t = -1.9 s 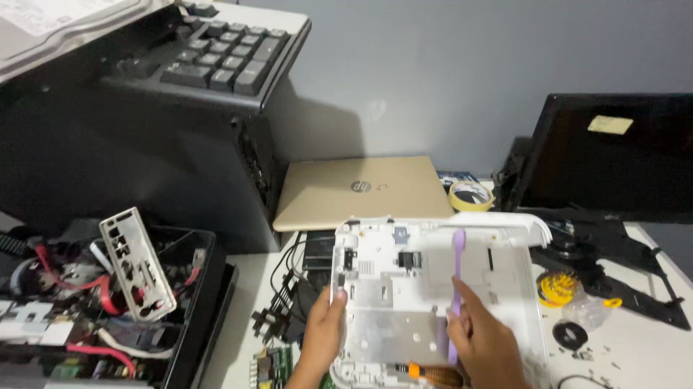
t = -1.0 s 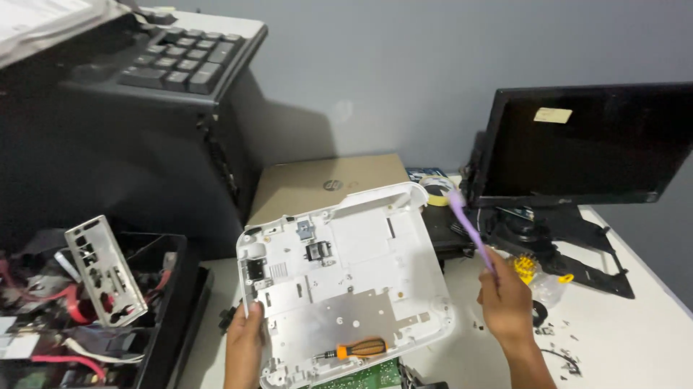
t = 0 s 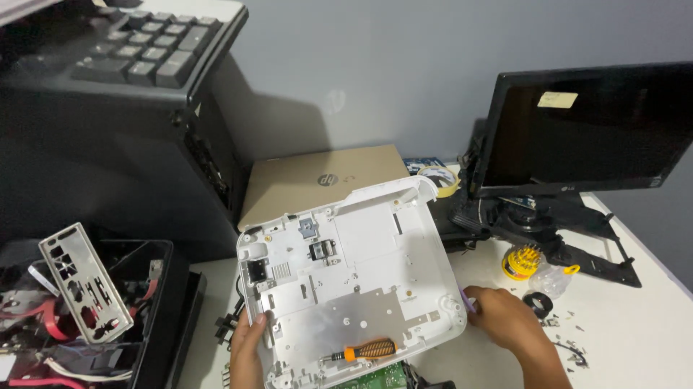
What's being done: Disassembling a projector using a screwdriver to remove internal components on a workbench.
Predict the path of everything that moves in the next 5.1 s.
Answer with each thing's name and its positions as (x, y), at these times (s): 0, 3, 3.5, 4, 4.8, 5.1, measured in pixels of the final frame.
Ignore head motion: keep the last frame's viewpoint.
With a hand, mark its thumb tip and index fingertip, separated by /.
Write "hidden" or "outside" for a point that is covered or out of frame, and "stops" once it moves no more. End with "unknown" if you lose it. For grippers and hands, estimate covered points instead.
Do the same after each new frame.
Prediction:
purple toothbrush: (468, 300) (547, 340) (586, 311) (531, 297) (489, 335) (489, 335)
right hand: (472, 315)/(466, 307) (523, 364)/(511, 353) (554, 329)/(545, 315) (519, 320)/(509, 308) (463, 342)/(445, 335) (427, 348)/(414, 337)

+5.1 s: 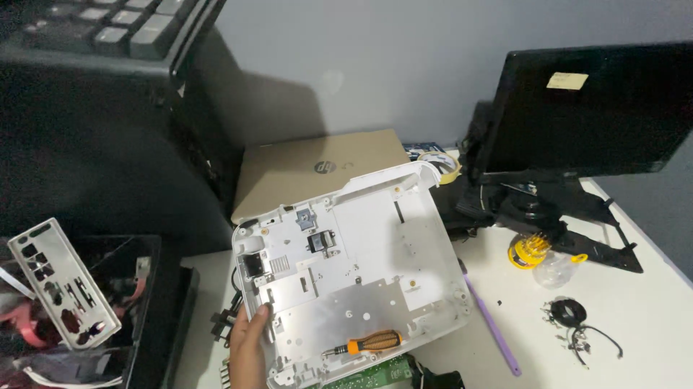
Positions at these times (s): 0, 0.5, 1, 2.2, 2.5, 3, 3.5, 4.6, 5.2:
orange and black screwdriver: (368, 344) (362, 346) (403, 311) (387, 375) (377, 373) (389, 368) (390, 363) (392, 372) (389, 367)
left hand: (263, 305)/(262, 290) (265, 309)/(262, 288) (263, 311)/(260, 289) (265, 310)/(263, 287) (264, 309)/(264, 285) (263, 312)/(264, 288) (265, 312)/(264, 287) (377, 365)/(372, 350) (372, 369)/(371, 357)
right hand: (427, 348)/(413, 337) (375, 353)/(366, 336) (417, 320)/(408, 301) outside/(384, 385) outside/(383, 386) (401, 388)/(397, 377) (414, 371)/(409, 365) outside/(396, 377) (409, 377)/(400, 374)

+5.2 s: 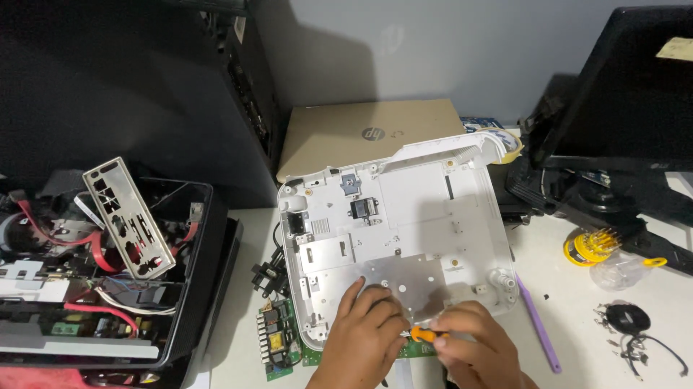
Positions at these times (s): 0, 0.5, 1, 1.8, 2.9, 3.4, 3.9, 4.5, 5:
right hand: (448, 350)/(439, 345) (454, 346)/(451, 344) (451, 357)/(438, 345) (457, 361)/(434, 357) (445, 354)/(443, 348) (453, 349)/(432, 348) (440, 360)/(432, 358) (429, 353)/(439, 353) (440, 349)/(437, 358)

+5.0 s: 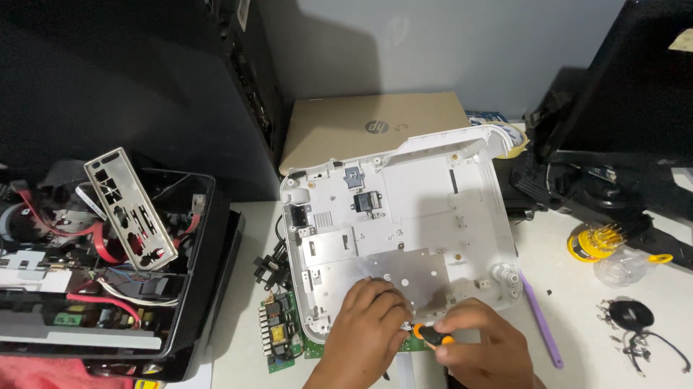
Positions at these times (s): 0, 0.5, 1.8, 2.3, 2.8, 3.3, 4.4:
orange and black screwdriver: (431, 335) (431, 324) (462, 313) (436, 324) (428, 331) (439, 327) (669, 339)
left hand: (405, 329)/(407, 316) (408, 329)/(406, 319) (390, 315)/(409, 307) (388, 322)/(410, 320) (391, 318)/(408, 320) (397, 320)/(414, 318) (404, 314)/(408, 297)
right hand: (444, 345)/(441, 354) (437, 335)/(435, 312) (461, 320)/(481, 291) (440, 333)/(447, 315) (425, 350)/(432, 339) (450, 341)/(459, 322) outside

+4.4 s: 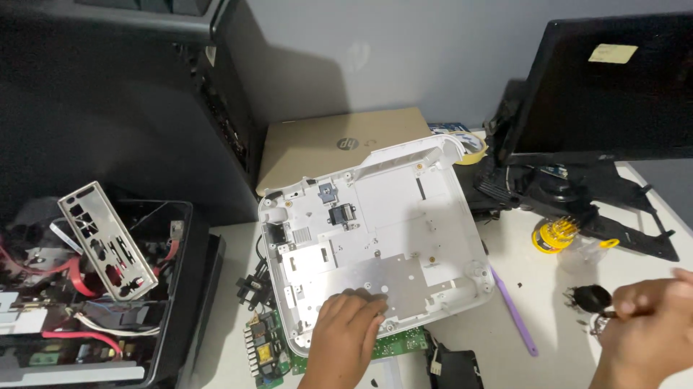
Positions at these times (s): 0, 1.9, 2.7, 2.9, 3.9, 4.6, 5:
orange and black screwdriver: (619, 314) hidden outside outside hidden outside outside
yellow screwdriver bit holder: (553, 234) (553, 234) (553, 234) (553, 234) (553, 234) outside outside
left hand: (381, 318)/(384, 302) (367, 309)/(373, 296) (377, 363)/(388, 350) outside/(369, 382) (378, 383)/(372, 368) outside/(403, 358) outside/(399, 366)

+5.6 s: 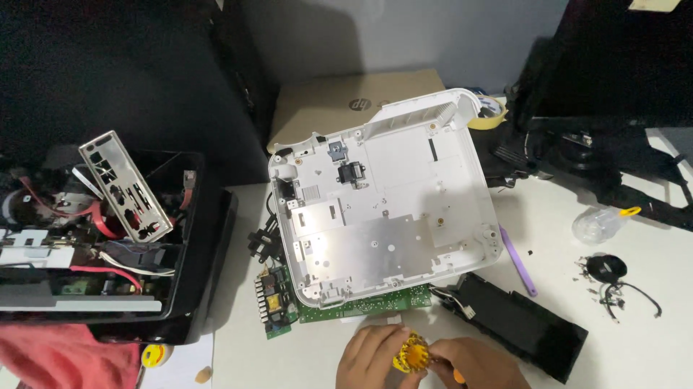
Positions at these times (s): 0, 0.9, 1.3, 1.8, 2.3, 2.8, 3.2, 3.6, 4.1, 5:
yellow screwdriver bit holder: (413, 354) (384, 362) (373, 352) (384, 360) (394, 372) (410, 373) (333, 361) (313, 347) stops
thin metal screwdriver bit: hidden hidden hidden hidden hidden hidden (435, 352) (416, 360) stops
left hand: (423, 366)/(408, 329) (402, 374)/(390, 325) (390, 366)/(379, 323) outside/(381, 315) (408, 373)/(398, 342) (412, 364)/(410, 350) (343, 369)/(334, 335) unknown
right hand: (435, 367)/(436, 356) (414, 376)/(401, 363) (402, 365)/(395, 361) (422, 388)/(427, 378) outside/(441, 357) (434, 359)/(429, 363) (440, 354)/(442, 349) (425, 375)/(432, 370) (408, 359)/(409, 371) outside/(508, 377)

